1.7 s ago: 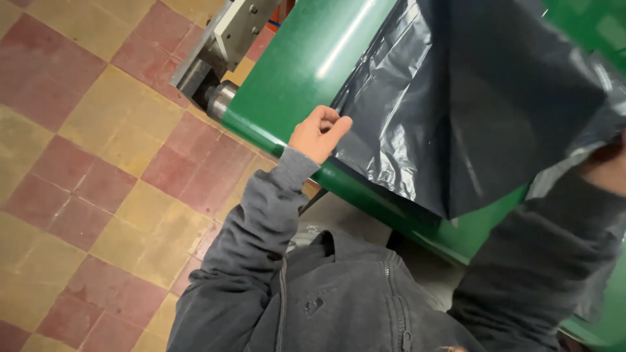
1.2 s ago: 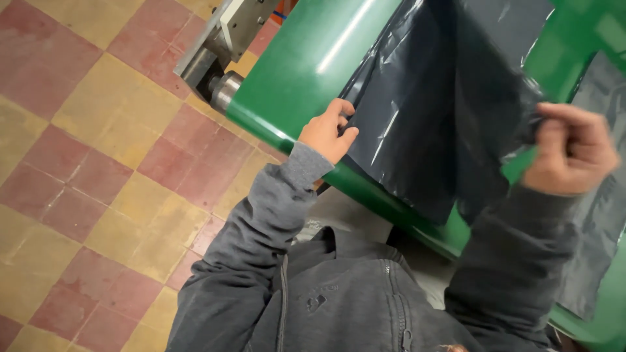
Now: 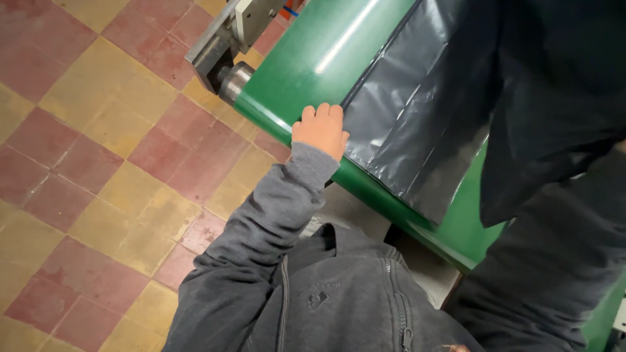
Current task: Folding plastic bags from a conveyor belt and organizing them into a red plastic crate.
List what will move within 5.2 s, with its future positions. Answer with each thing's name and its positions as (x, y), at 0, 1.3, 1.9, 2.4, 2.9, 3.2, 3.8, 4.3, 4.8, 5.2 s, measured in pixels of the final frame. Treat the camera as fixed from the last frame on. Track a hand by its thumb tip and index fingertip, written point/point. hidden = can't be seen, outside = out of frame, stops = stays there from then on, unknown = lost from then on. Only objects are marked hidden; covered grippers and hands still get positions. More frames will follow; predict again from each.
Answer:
stack of black plastic bags: (440, 93) (444, 90) (454, 90) (465, 95) (466, 94) (443, 88) (445, 90) (448, 95) (441, 80) (434, 75)
left hand: (345, 139)/(334, 120) (358, 127)/(355, 111) (376, 140)/(370, 103) (355, 147)/(367, 132) (347, 133)/(356, 130) (365, 133)/(365, 128) (349, 145)/(360, 123) (337, 138)/(337, 137) (328, 134)/(333, 131) (329, 131)/(331, 128)
right hand: (621, 76)/(614, 76) (375, 142)/(381, 131) (440, 113)/(445, 109) unknown

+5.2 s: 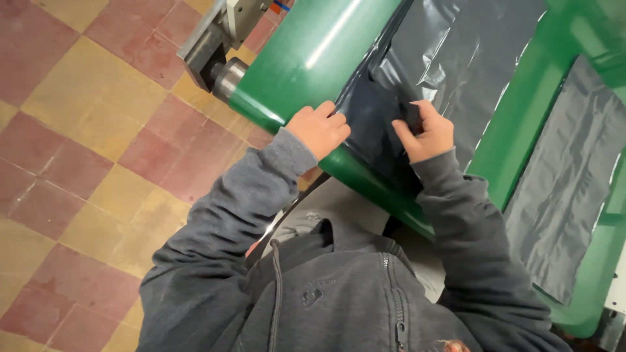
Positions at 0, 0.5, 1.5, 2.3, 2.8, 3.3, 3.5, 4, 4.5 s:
stack of black plastic bags: (438, 88) (418, 89) (449, 96) (453, 97) (445, 86) (454, 86) (457, 86) (471, 102) (462, 96)
left hand: (335, 138)/(337, 134) (336, 130)/(336, 122) (381, 132)/(390, 116) (346, 143)/(342, 143) (341, 138)/(342, 135) (379, 118)/(383, 115) (410, 117)/(420, 111) (355, 136)/(355, 133) (355, 131)/(352, 129)
right hand: (396, 120)/(409, 109) (359, 146)/(371, 124) (475, 106)/(495, 105) unknown

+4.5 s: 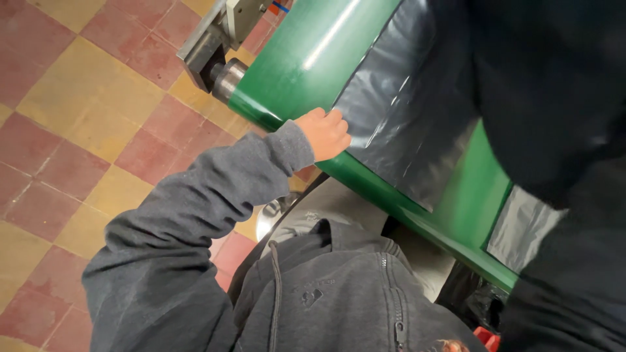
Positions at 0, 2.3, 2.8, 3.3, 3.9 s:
stack of black plastic bags: (430, 88) (568, 173) (473, 89) (479, 31) (531, 50)
left hand: (332, 141)/(328, 140) (361, 115)/(373, 106) (332, 2)/outside outside (360, 167)/(395, 131)

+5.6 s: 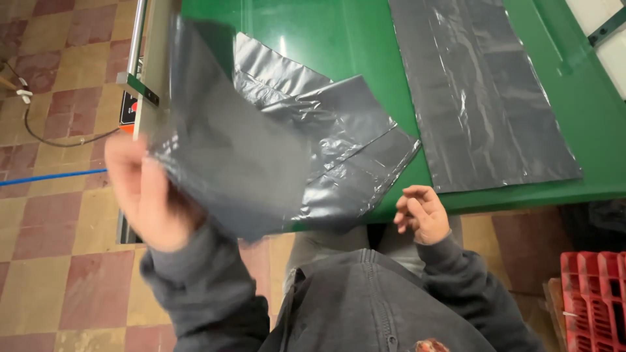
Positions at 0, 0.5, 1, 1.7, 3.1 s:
thin black plastic bag: (230, 147) (371, 264) (386, 212) (388, 290) (426, 291)
left hand: (159, 156)/(160, 157) (380, 274)/(349, 232) (362, 238)/(373, 206) (307, 184)/(307, 176) (362, 218)/(357, 205)
right hand: (410, 200)/(408, 191) (389, 274)/(371, 225) (394, 232)/(398, 209) (396, 307)/(387, 284) (427, 303)/(430, 286)

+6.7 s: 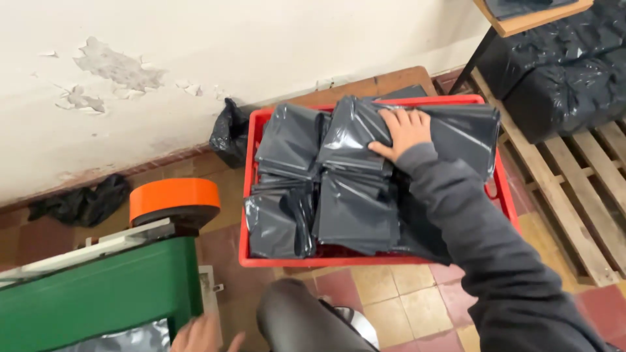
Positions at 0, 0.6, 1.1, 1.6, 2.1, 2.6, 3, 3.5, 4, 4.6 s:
short black plastic bag: (401, 95) (401, 95) (401, 95) (401, 95) (401, 95) (373, 111) (370, 107) (374, 110) (381, 102) (385, 102)
right hand: (370, 146)/(383, 110) (372, 157)/(382, 122) (372, 157)/(381, 123) (363, 81)/(365, 73) (375, 116)/(376, 96) (386, 112)/(379, 103) (381, 110)/(378, 100) (381, 118)/(377, 111) (386, 108)/(379, 103) (389, 109)/(384, 101)

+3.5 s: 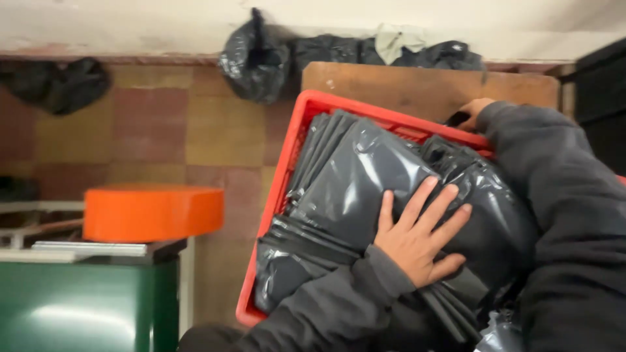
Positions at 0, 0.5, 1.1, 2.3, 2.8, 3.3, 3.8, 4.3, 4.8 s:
short black plastic bag: (457, 119) (472, 113) (479, 117) hidden outside outside outside outside outside
left hand: (462, 261)/(465, 209) (194, 212)/(148, 186) (185, 196)/(158, 182) (196, 184)/(162, 169) outside outside outside outside outside
right hand: (459, 131)/(455, 116) (472, 119)/(464, 108) (478, 125)/(475, 109) unknown

